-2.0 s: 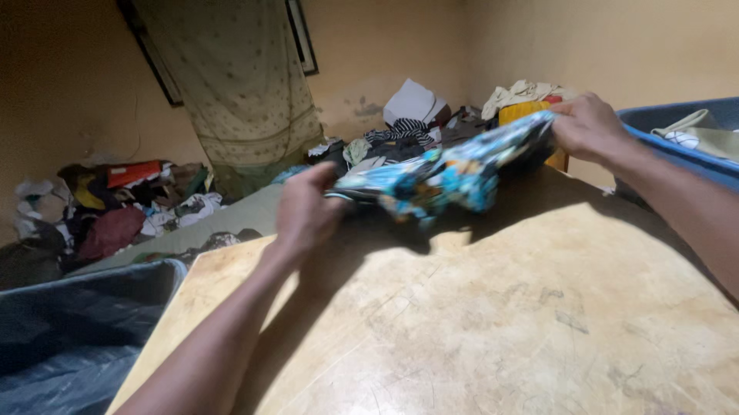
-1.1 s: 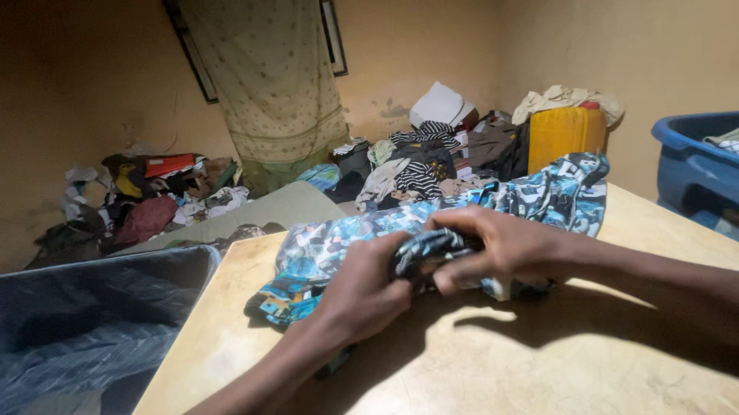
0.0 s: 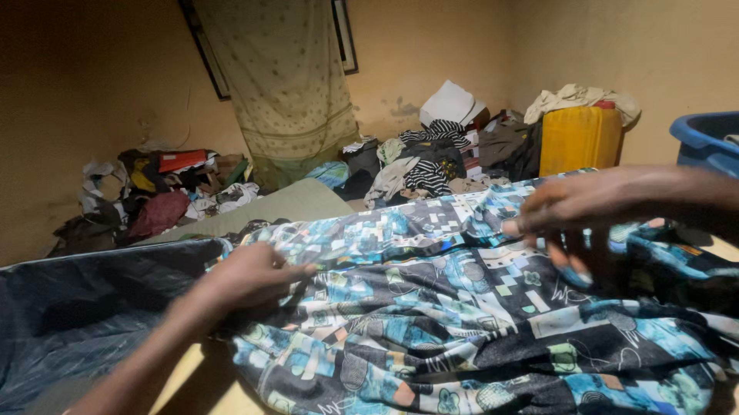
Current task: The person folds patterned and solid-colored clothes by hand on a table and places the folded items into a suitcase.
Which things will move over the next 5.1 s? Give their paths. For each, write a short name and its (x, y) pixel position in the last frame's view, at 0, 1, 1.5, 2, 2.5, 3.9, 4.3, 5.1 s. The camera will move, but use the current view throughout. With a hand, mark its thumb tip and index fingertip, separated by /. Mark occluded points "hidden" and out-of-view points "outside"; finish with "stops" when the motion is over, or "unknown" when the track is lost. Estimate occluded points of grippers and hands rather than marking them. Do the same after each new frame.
blue and black patterned trousers: (450, 294) (449, 249) (434, 243) (405, 254) (405, 256) (446, 244) (437, 258) (439, 261)
left hand: (314, 277)/(287, 304) (313, 226)/(311, 206) (315, 235)/(315, 222) (294, 358)/(311, 294) (245, 285)/(265, 268) (278, 198)/(262, 242) (286, 226)/(277, 245) (250, 271)/(249, 279)
right hand: (519, 227)/(540, 239) (578, 201)/(574, 181) (600, 199)/(610, 202) (568, 229)/(549, 206) (582, 212)/(561, 198) (637, 185)/(625, 185) (593, 192)/(585, 175) (535, 226)/(530, 191)

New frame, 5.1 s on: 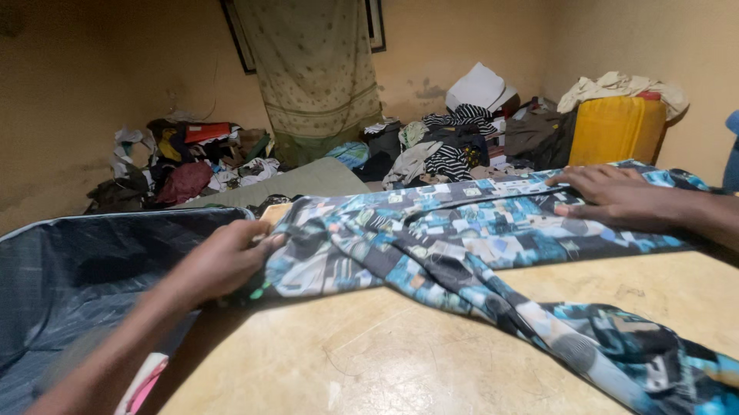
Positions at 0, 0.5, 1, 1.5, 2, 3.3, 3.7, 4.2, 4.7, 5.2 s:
blue and black patterned trousers: (462, 242) (464, 244) (465, 242) (464, 244) (438, 241) (442, 256) (459, 253) (456, 271) (453, 257) (460, 258)
left hand: (279, 238)/(276, 247) (284, 200)/(285, 210) (282, 251)/(268, 235) (313, 224)/(301, 228) (288, 234)/(282, 229) (277, 265)/(277, 261) (263, 305)/(242, 310) (242, 315)/(235, 297) (241, 290)/(231, 300) (434, 234)/(436, 222)
right hand: (563, 214)/(559, 180) (569, 211)/(568, 188) (605, 188)/(631, 172) (554, 213)/(578, 193) (586, 200)/(594, 183) (481, 215)/(469, 219) (542, 161)/(543, 182) (409, 257)/(436, 254) (412, 216)/(424, 212) (457, 234)/(463, 234)

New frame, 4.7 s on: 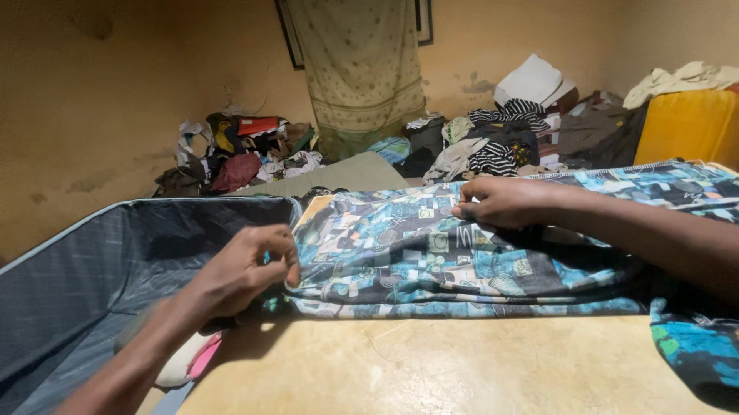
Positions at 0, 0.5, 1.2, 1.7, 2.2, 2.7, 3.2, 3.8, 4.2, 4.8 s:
blue and black patterned trousers: (497, 254) (503, 255) (480, 239) (475, 240) (474, 236) (473, 235) (475, 235) (475, 235) (473, 231) (487, 231)
left hand: (292, 269)/(282, 278) (477, 228)/(481, 217) (457, 222)/(444, 221) (410, 186)/(409, 190) (418, 206)/(412, 211) (416, 203)/(396, 215) (416, 203)/(397, 216) (418, 201)/(421, 191) (422, 184)/(427, 182) (467, 259)/(473, 227)
right hand: (455, 211)/(468, 208) (502, 230)/(508, 232) (675, 200)/(650, 169) (683, 197)/(731, 200) (708, 170)/(721, 173) (696, 206)/(709, 196) (702, 179)/(705, 177) (731, 167)/(734, 178) outside (718, 199)/outside

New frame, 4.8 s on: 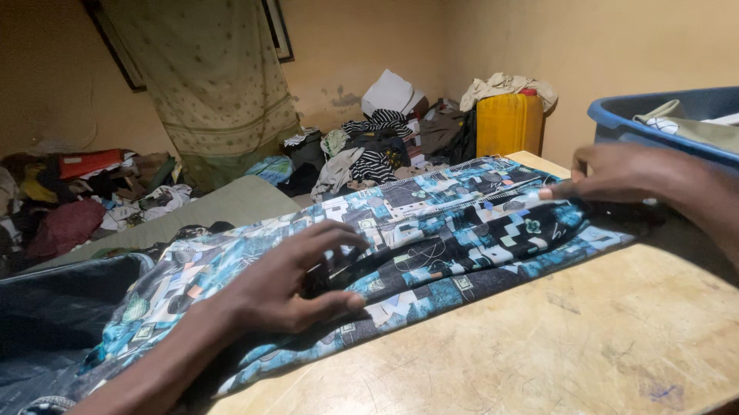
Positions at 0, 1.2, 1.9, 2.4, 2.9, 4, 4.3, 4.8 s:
blue and black patterned trousers: (375, 256) (375, 256) (384, 247) (370, 238) (370, 251) (354, 241) stops
left hand: (355, 302)/(358, 259) (357, 298)/(353, 289) (366, 328)/(356, 316) (364, 300)/(380, 251) (330, 318)/(358, 257) (455, 272)/(453, 232) (571, 262)/(553, 223) (533, 255)/(557, 234)
right hand: (544, 191)/(584, 180) (554, 175)/(553, 163) (552, 157)/(550, 147) (581, 152)/(565, 151) (568, 161)/(569, 166) (615, 238)/(622, 207) (627, 231)/(612, 198) (624, 244)/(610, 224)

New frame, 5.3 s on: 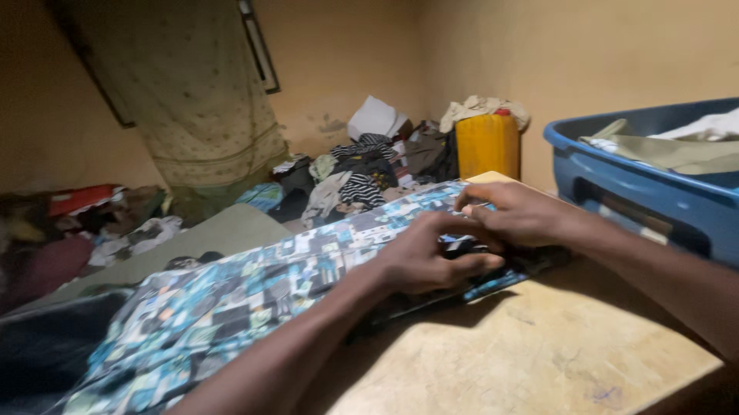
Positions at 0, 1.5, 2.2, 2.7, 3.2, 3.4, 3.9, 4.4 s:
blue and black patterned trousers: (329, 267) (380, 291) (361, 258) (376, 275) (343, 295) (353, 296) (342, 281) (361, 274)
left hand: (496, 268)/(501, 253) (275, 255)/(248, 239) (152, 203)/(152, 212) (173, 328)/(161, 321) (176, 323)/(180, 322) (149, 380)/(198, 324) (120, 365)/(133, 291) (117, 346)/(116, 332)
right hand: (467, 214)/(467, 210) (477, 195)/(474, 184) (477, 149)/(471, 144) (559, 206)/(560, 201) (378, 290)/(372, 277) (286, 289)/(266, 266) (256, 344)/(246, 334) (268, 352)/(266, 355)

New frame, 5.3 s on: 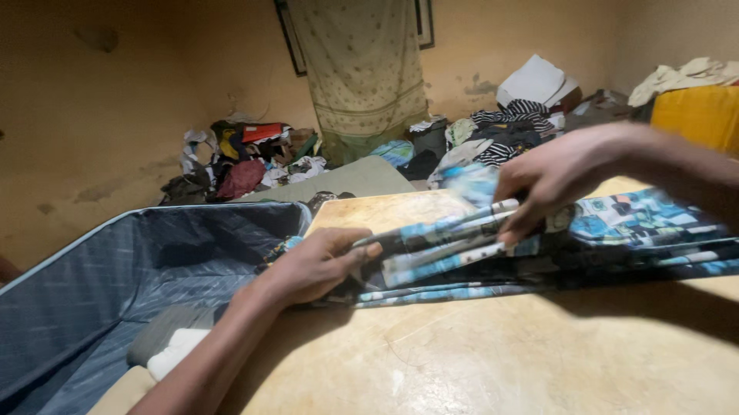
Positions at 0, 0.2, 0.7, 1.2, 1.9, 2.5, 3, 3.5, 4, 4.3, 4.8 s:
blue and black patterned trousers: (502, 248) (514, 245) (520, 247) (508, 248) (490, 246) (475, 234) (477, 233) (477, 231) (484, 232) (492, 232) (498, 230)
left hand: (376, 250)/(380, 257) (384, 224)/(375, 238) (370, 232)/(351, 243) (349, 242)/(330, 220) (498, 225)/(470, 205) (430, 217)/(414, 200) (424, 213)/(411, 201) (420, 202)/(408, 206) (441, 239)/(459, 203) (460, 241)/(455, 186) (463, 227)/(448, 204)
right hand: (513, 240)/(539, 232) (605, 210)/(593, 195) (622, 192)/(638, 201) (617, 192)/(646, 194) (606, 200)/(637, 199) (654, 170)/(659, 164) (662, 128)/(676, 145) (683, 140)/(690, 142) (561, 213)/(563, 190) (598, 212)/(587, 184) (667, 197)/(669, 172)

